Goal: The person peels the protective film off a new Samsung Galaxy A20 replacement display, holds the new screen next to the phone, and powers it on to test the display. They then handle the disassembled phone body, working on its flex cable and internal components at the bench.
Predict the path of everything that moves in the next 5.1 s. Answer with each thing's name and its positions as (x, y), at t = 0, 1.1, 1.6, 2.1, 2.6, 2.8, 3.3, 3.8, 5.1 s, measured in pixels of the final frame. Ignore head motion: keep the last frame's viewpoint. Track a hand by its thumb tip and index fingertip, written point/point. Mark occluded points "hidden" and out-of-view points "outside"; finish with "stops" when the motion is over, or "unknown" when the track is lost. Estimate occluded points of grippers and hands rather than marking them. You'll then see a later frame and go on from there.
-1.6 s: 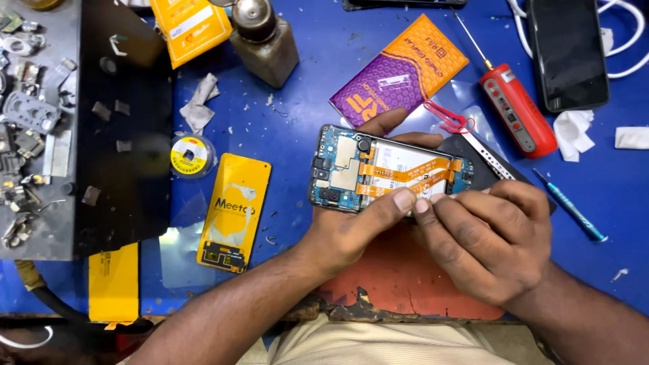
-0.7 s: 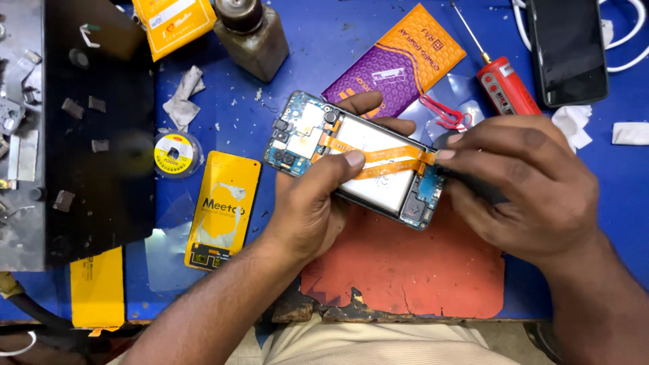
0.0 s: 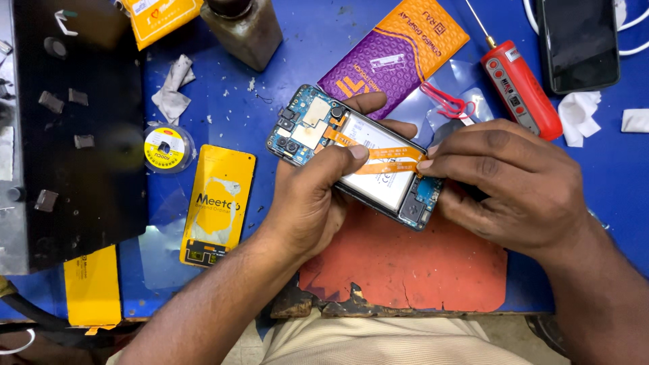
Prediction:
Samsung phone with replacement display: (357, 157) (345, 164) (338, 167) (333, 171) (332, 170) (331, 171) (334, 170) (335, 173) (337, 174)
left hand: (360, 156)/(380, 97) (344, 161)/(370, 104) (338, 164)/(365, 105) (333, 168)/(359, 110) (332, 169)/(357, 112) (331, 168)/(358, 112) (336, 169)/(360, 108) (334, 167)/(361, 111) (337, 176)/(363, 112)
right hand: (441, 176)/(430, 163) (420, 189)/(412, 178) (419, 192)/(409, 180) (416, 195)/(408, 178) (410, 196)/(401, 182) (408, 194)/(400, 181) (412, 193)/(401, 186) (402, 203)/(406, 185) (414, 199)/(414, 188)

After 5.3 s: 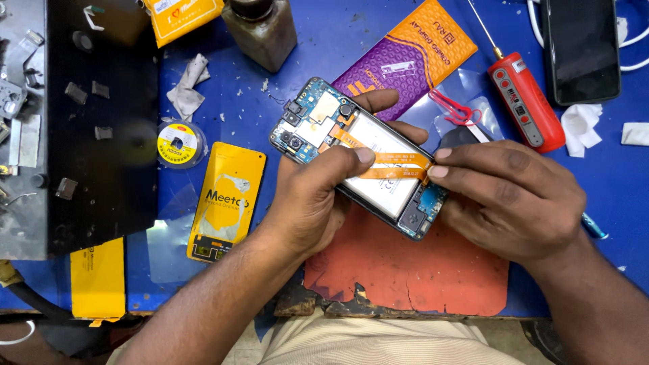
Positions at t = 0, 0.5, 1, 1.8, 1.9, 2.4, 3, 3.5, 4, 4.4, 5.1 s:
Samsung phone with replacement display: (360, 158) (360, 159) (360, 159) (358, 153) (360, 154) (368, 157) (415, 120) (395, 135) (404, 155) (400, 162) (397, 175)
left hand: (363, 157)/(388, 97) (363, 158)/(388, 101) (362, 155)/(386, 100) (364, 154)/(384, 90) (365, 157)/(386, 92) (367, 158)/(384, 110) (409, 167)/(396, 116) (380, 142)/(385, 117) (384, 146)/(383, 118) (369, 140)/(370, 126) (351, 133)/(366, 144)
right hand: (437, 179)/(439, 166) (444, 184)/(434, 176) (441, 181)/(430, 174) (431, 185)/(432, 169) (447, 186)/(436, 175) (409, 192)/(388, 170) (449, 159)/(459, 122) (426, 180)/(418, 144) (414, 187)/(411, 160) (411, 191)/(403, 166) (414, 200)/(395, 173)

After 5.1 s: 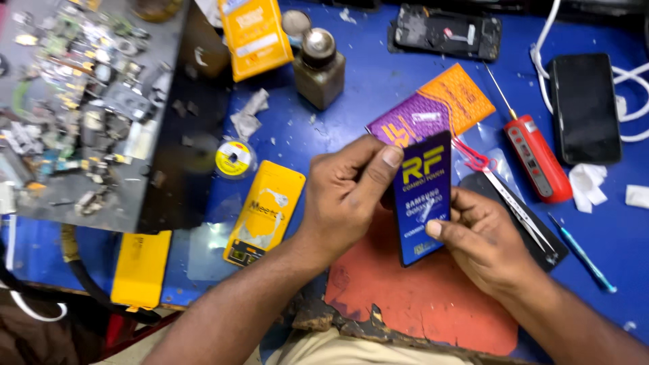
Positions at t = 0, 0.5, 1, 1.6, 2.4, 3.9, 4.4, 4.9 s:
Samsung phone with replacement display: (422, 199) (430, 186) (419, 187) (431, 183) (427, 170) (422, 162) (408, 171) (396, 166)
left hand: (391, 154)/(400, 167) (382, 165)/(453, 160) (373, 162)/(450, 164) (389, 164)/(458, 161) (391, 146)/(454, 163) (389, 135)/(448, 143) (361, 132)/(448, 154) (360, 141)/(427, 146)
right hand: (434, 226)/(417, 201) (437, 215)/(427, 191) (423, 219)/(413, 192) (440, 222)/(429, 190) (497, 216)/(488, 206) (526, 165)/(473, 111) (567, 211)/(512, 159) (546, 176)/(548, 160)

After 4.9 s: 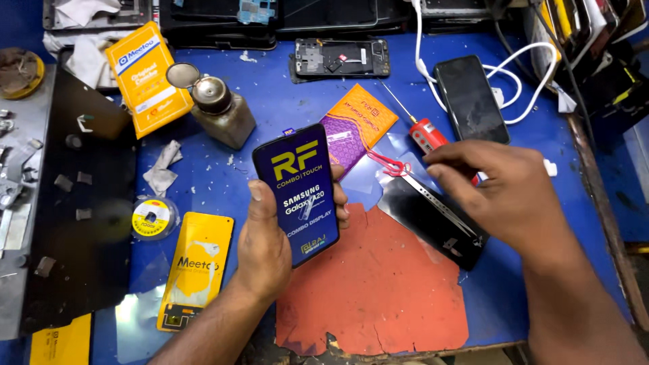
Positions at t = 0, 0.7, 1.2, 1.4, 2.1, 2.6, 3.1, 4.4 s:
Samsung phone with replacement display: (299, 196) (303, 197) (286, 191) (308, 177) (319, 194) (325, 198) (341, 215) (362, 236)
left hand: (250, 183)/(329, 169) (255, 184)/(330, 170) (232, 198)/(313, 158) (248, 153)/(342, 148) (263, 168)/(350, 171) (272, 170)/(358, 177) (296, 191)/(363, 207) (326, 212)/(387, 232)
right hand: (438, 172)/(437, 158) (405, 168)/(395, 148) (422, 158)/(421, 145) (413, 177)/(416, 156) (359, 256)/(348, 234) (379, 232)/(369, 208) (383, 224)/(378, 198) (410, 197)/(421, 189)

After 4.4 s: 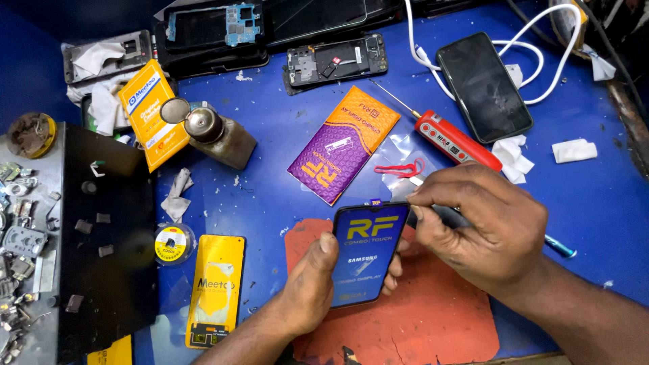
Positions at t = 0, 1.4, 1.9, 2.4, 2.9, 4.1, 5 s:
Samsung phone with replacement display: (365, 253) (371, 251) (355, 237) (351, 236) (367, 260) (377, 246) (383, 247)
left hand: (323, 233)/(398, 243) (345, 235)/(390, 251) (305, 208)/(390, 225) (297, 209)/(386, 222) (316, 234)/(400, 251) (347, 235)/(354, 217) (358, 257)/(356, 238)
right hand: (412, 207)/(424, 197) (418, 200)/(430, 196) (429, 193)/(445, 196) (411, 209)/(412, 179) (408, 231)/(398, 209) (408, 231)/(404, 209) (406, 250)/(411, 222)

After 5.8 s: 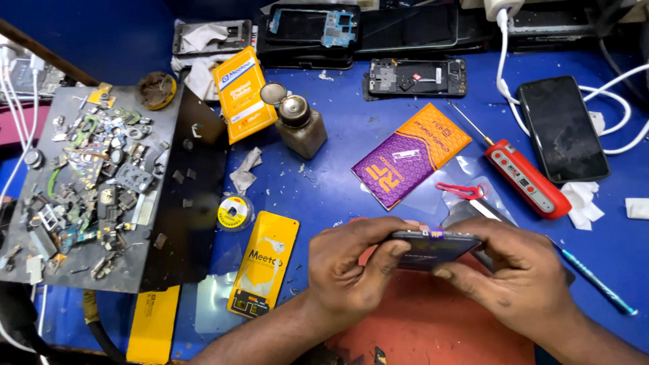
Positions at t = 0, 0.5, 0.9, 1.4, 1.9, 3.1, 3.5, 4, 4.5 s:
Samsung phone with replacement display: (431, 248) (426, 243) (434, 232) (396, 196) (398, 197) (381, 221) (386, 214) (400, 209) (390, 207)
left hand: (405, 241)/(408, 227) (399, 223)/(404, 198) (423, 243)/(427, 233) (388, 209)/(395, 194) (392, 211)/(398, 197) (395, 238)/(379, 218) (400, 233)/(384, 212) (411, 236)/(402, 205) (333, 198)/(428, 189)
right hand: (446, 273)/(447, 240) (448, 252)/(443, 238) (456, 238)/(450, 227) (448, 239)/(430, 235) (448, 242)/(436, 233) (433, 264)/(446, 254) (434, 257)/(443, 239) (434, 260)/(438, 252) (419, 258)/(407, 258)

